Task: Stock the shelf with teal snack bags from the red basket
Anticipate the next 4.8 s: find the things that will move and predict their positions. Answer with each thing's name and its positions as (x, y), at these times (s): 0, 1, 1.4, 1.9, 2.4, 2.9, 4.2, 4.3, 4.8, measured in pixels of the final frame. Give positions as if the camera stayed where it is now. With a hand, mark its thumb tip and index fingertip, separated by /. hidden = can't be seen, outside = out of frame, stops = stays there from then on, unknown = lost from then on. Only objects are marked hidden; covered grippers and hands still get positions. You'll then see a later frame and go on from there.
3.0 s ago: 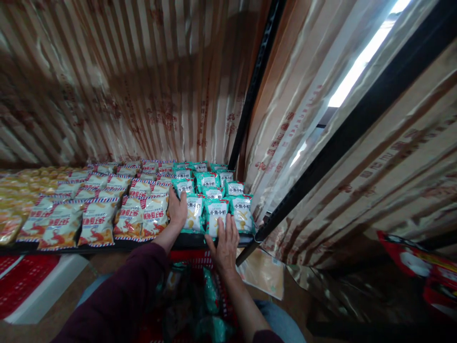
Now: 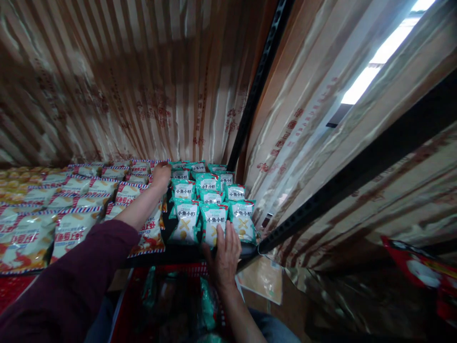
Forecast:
left hand: (171, 164)/(172, 162) (207, 255)/(213, 236) (213, 254)/(220, 235) (211, 247)/(220, 233) (210, 247)/(219, 234) (210, 246)/(219, 233) stops
right hand: (207, 243)/(219, 226) (214, 241)/(220, 224) (215, 244)/(222, 225) (226, 238)/(232, 218) (227, 189)/(224, 184) (217, 189)/(218, 184) (212, 173)/(213, 167) stops

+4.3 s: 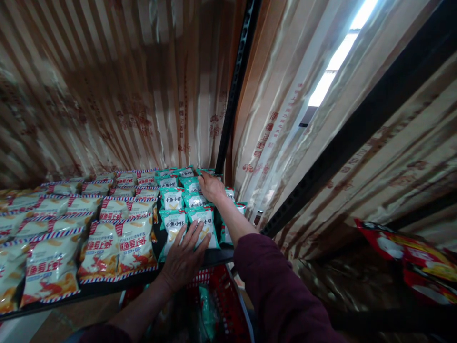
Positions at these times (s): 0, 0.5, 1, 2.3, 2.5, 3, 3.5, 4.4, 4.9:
left hand: (202, 251)/(211, 235) (201, 250)/(212, 235) (204, 253)/(211, 237) (205, 254)/(209, 234) (199, 251)/(203, 232) (179, 332)/(192, 311) (162, 303)/(174, 275) (165, 256)/(162, 232) (166, 256)/(165, 232)
right hand: (200, 176)/(200, 171) (200, 176)/(200, 170) (234, 221)/(238, 204) (221, 248)/(226, 228) (212, 271)/(214, 248) (185, 340)/(180, 312) (191, 304)/(183, 280) (179, 262)/(172, 249) (177, 259)/(171, 238)

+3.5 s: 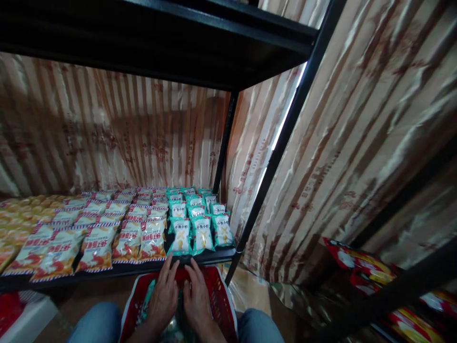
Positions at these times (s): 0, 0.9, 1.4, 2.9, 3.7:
teal snack bag: (181, 236) (179, 229) stops
left hand: (169, 280)/(178, 260) (172, 249)/(172, 230) (173, 249)/(174, 229) (178, 258)/(182, 239) (178, 262)/(182, 243)
right hand: (189, 282)/(185, 266) (182, 252)/(178, 242) (181, 251)/(177, 235) (198, 253)/(195, 239) (203, 258)/(198, 239)

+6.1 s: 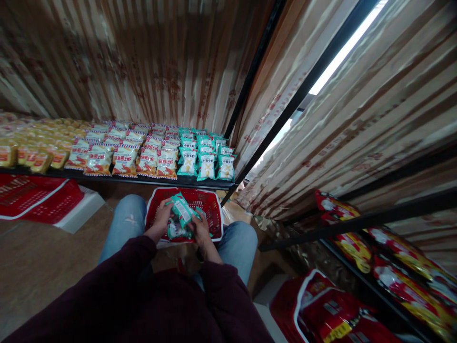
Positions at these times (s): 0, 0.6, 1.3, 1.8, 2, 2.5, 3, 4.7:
teal snack bag: (182, 211) (181, 212) (195, 208) (194, 210) (193, 211) (189, 209) stops
left hand: (173, 204)/(173, 200) (174, 206)/(171, 198) (196, 212)/(198, 200) unknown

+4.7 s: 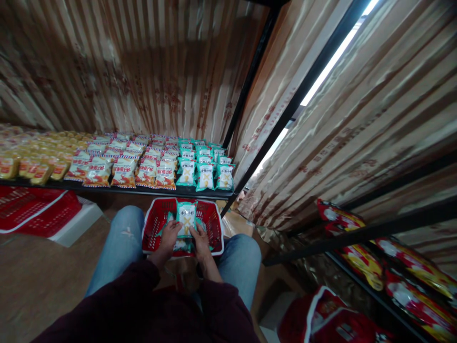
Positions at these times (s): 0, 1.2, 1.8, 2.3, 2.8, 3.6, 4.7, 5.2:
teal snack bag: (186, 218) (183, 217) (183, 213) (185, 206) (184, 210) (186, 211) (173, 221) (182, 217)
left hand: (183, 222)/(181, 222) (178, 222)/(178, 224) (176, 217)/(175, 217) (177, 211)/(176, 212) (177, 213)/(177, 213) (184, 214)/(182, 216) (173, 218)/(178, 220) (179, 222)/(177, 219)

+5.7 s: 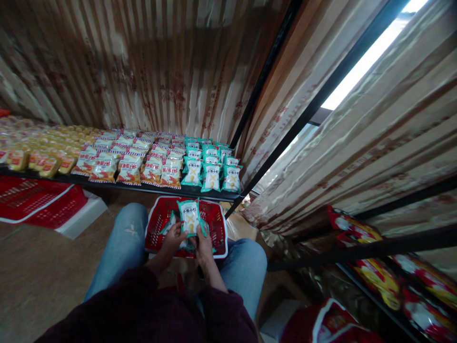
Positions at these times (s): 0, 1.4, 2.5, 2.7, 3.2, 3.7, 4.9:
teal snack bag: (190, 217) (193, 188) (193, 176) (194, 175) stops
left hand: (189, 231)/(184, 224) (184, 200)/(184, 193) (197, 186)/(198, 176) stops
right hand: (198, 225)/(196, 223) (196, 201)/(198, 193) (200, 192)/(202, 188) (206, 192)/(205, 189) (209, 184)/(215, 174) stops

